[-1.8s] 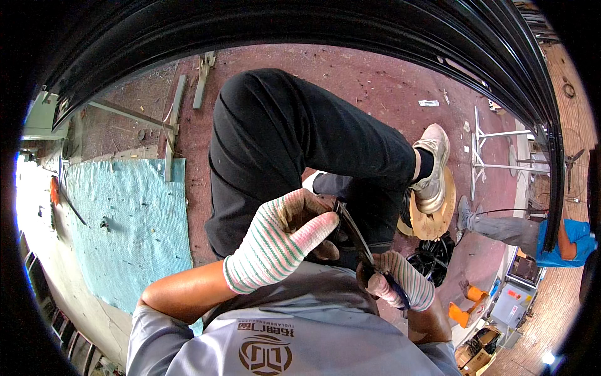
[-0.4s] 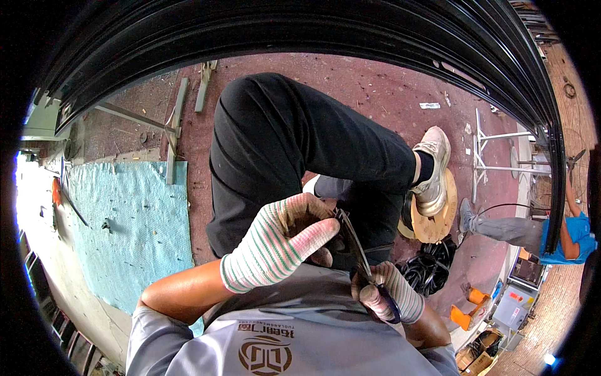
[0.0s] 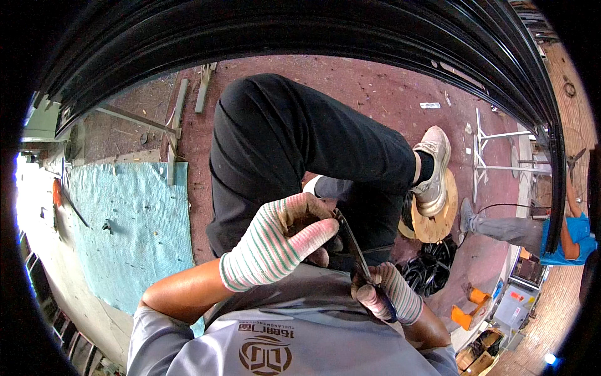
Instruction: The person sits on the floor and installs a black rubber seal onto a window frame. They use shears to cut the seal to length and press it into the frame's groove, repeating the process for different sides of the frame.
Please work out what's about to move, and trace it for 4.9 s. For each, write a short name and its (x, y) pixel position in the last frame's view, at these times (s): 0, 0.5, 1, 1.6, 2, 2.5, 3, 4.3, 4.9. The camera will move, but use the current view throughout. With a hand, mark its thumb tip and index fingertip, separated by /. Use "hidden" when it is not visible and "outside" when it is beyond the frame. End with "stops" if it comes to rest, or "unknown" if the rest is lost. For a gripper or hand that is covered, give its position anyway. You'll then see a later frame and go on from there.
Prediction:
shears with dark blue handles: (363, 265) (364, 264) (368, 254) (400, 148) (376, 105) (375, 90) stops
black rubber seal strip: (338, 231) (340, 229) (341, 218) (344, 243) (340, 238) (317, 189) (365, 219) (242, 170) (242, 167)
left hand: (331, 225)/(333, 225) (333, 224)/(333, 226) (332, 220)/(331, 224) (328, 233)/(336, 224) (324, 233)/(328, 222) (277, 180)/(283, 155) (157, 112)/(170, 93) (161, 49)/(183, 11) (171, 39)/(185, 11)
right hand: (346, 295)/(359, 295) (347, 291)/(355, 288) (349, 277)/(353, 276) (376, 146)/(387, 143) (352, 99)/(369, 85) (325, 212)/(322, 180) unknown

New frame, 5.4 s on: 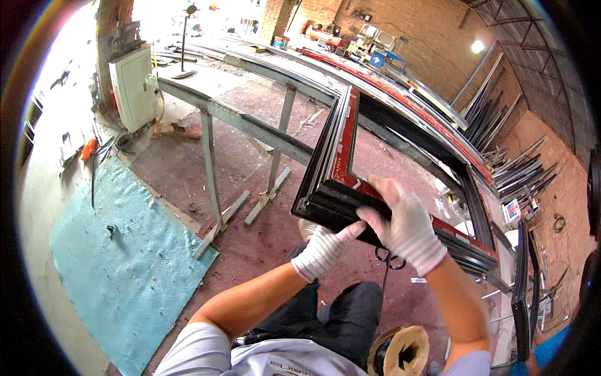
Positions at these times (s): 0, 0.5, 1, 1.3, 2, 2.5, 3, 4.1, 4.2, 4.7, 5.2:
black rubber seal strip: (386, 274) (383, 257) (379, 248) (382, 253) (387, 250) (386, 249) (385, 253) (424, 271) (435, 280) (469, 300) (466, 297)
black window frame with red tape: (399, 193) (387, 198) (387, 197) (387, 196) (386, 201) (384, 199) (389, 201) (392, 212) (392, 210) (405, 224) (412, 221)
left hand: (359, 223)/(358, 210) (294, 179)/(325, 181) (305, 182)/(328, 191) (303, 183)/(313, 180) (335, 181)/(353, 166) (332, 187)/(354, 164) (338, 162)/(350, 164) (346, 168)/(355, 163) (351, 172)/(354, 164) (402, 228)/(397, 196) (401, 219)/(390, 199)
right hand: (362, 214)/(373, 180) (389, 225)/(382, 201) (387, 227)/(377, 199) (393, 219)/(378, 195) (404, 223)/(388, 196) (408, 220)/(387, 195) (414, 232)/(393, 197) (448, 248)/(443, 211) (454, 259)/(456, 224) (481, 265)/(492, 253) (467, 266)/(486, 247)

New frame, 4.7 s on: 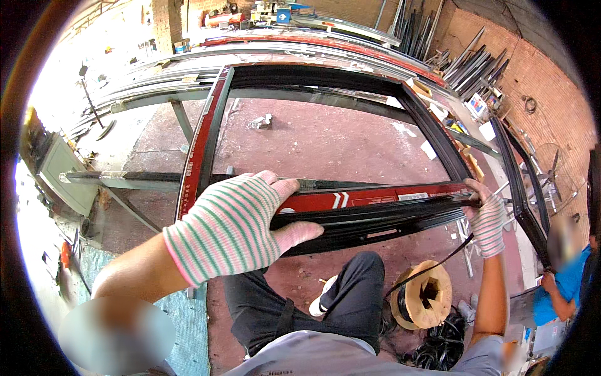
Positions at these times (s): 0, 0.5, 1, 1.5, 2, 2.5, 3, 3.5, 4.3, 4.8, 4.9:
black rubber seal strip: (456, 250) (451, 250) (453, 256) (443, 257) (450, 271) (463, 252) (452, 254) (456, 263) (444, 285) (445, 283) (441, 282)
black window frame with red tape: (338, 193) (354, 192) (349, 190) (362, 187) (373, 184) (378, 190) (384, 180) (406, 174) (386, 173) (403, 177) (400, 177)
left hand: (306, 232)/(288, 188) (305, 215)/(284, 192) (296, 209)/(270, 191) (279, 206)/(257, 189) (202, 190)/(203, 172) (191, 195)/(180, 174) (202, 190)/(207, 159) (317, 186)/(318, 171) (263, 180)/(269, 170) (318, 191)/(315, 173) (318, 191)/(316, 173)
right hand: (458, 203)/(467, 182) (439, 212)/(456, 181) (440, 198)/(450, 183) (434, 192)/(447, 177) (439, 227)/(448, 198) (461, 216)/(463, 193) (452, 214)/(455, 190) (448, 213)/(449, 190) (426, 227)/(435, 206) (442, 225)/(444, 192) (439, 219)/(440, 191)

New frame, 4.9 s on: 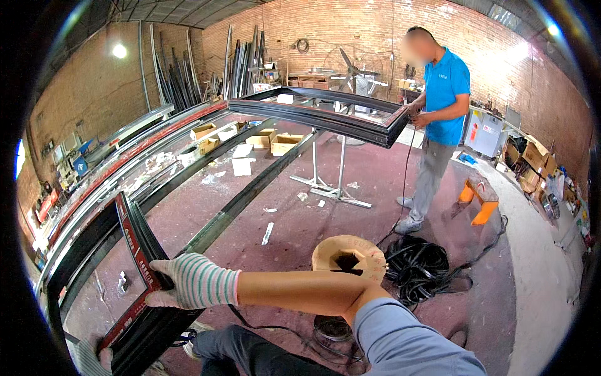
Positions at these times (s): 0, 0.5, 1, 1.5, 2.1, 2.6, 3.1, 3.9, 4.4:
black rubber seal strip: (246, 321) (249, 318) (245, 322) (228, 316) (210, 323) stops
black window frame with red tape: (122, 296) (120, 303) (119, 293) (118, 321) (116, 335) (113, 339) stops
left hand: (107, 349)/(104, 336) (121, 337)/(112, 329) (141, 317)/(129, 308) (155, 306)/(149, 298) (123, 337)/(119, 328) (137, 321)/(125, 318) (127, 333)/(116, 322) (123, 338)/(110, 334) (111, 353)/(102, 342)
right hand: (153, 303)/(158, 266) (155, 299)/(153, 270) (156, 299)/(155, 272) (157, 297)/(155, 280) (161, 287)/(159, 274) (160, 282)/(159, 269) (159, 282)/(159, 266) (160, 274)/(161, 263) (160, 277)/(161, 265)

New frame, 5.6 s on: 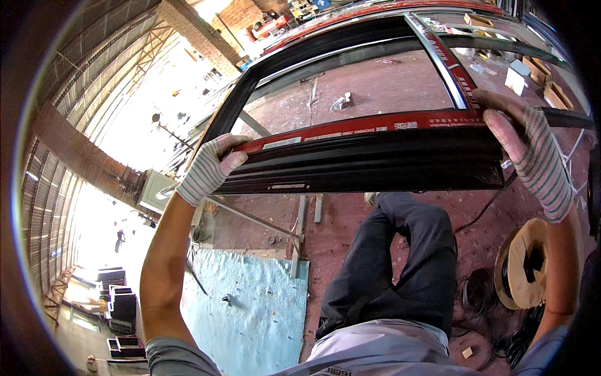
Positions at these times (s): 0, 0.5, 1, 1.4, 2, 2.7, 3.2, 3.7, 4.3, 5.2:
black window frame with red tape: (347, 127) (355, 134) (362, 130) (357, 133) (352, 126) (356, 125) (353, 123) (348, 123) (343, 124) (348, 136)
left hand: (244, 154)/(248, 144) (271, 151)/(271, 140) (269, 152)/(270, 134) (259, 157)/(261, 140) (233, 158)/(236, 143) (231, 159)/(233, 148) (233, 160)/(230, 151) (209, 167)/(204, 153) (397, 165)/(368, 117) (209, 169)/(211, 153)
right hand: (490, 119)/(487, 101) (496, 116)/(489, 100) (504, 134)/(495, 108) (515, 141)/(507, 120) (503, 120)/(495, 100) (500, 116)/(488, 98) (498, 116)/(488, 99) (511, 127)/(501, 100) (461, 256)/(467, 227) (427, 272)/(429, 262)

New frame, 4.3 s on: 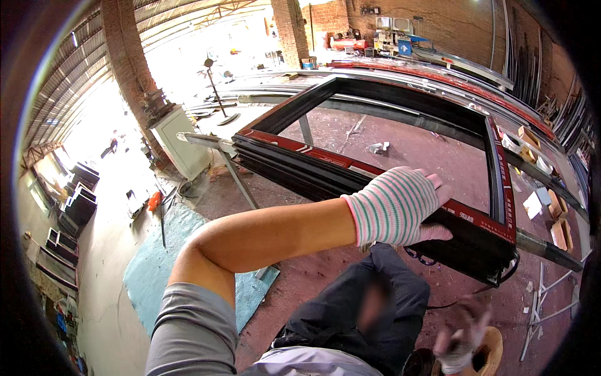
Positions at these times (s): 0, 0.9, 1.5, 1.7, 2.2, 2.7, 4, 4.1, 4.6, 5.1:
shears with dark blue handles: (421, 256) hidden hidden hidden hidden hidden (409, 267) (402, 271) (442, 342) (489, 323)
black rubber seal strip: (488, 287) (488, 287) (488, 287) (488, 287) (488, 287) (488, 287) (488, 287) (488, 287) (493, 279) (527, 283)
black window frame with red tape: (385, 171) (384, 184) stops
left hand: (443, 238)/(437, 190) (266, 145)/(272, 130) (250, 135)/(255, 124) (259, 142)/(266, 126) (262, 142)/(270, 129) (254, 134)/(265, 122) (421, 227)/(424, 174) (434, 228)/(432, 178) (526, 280)/(512, 248) (535, 273)/(542, 270)
right hand: (443, 326)/(459, 306) (399, 329)/(404, 322) (390, 330)/(394, 324) (390, 329)/(394, 323) (390, 329)/(395, 323) (389, 328)/(394, 323) (391, 271)/(398, 273) (388, 273)/(394, 276) (408, 342)/(401, 342) (457, 330)/(444, 333)

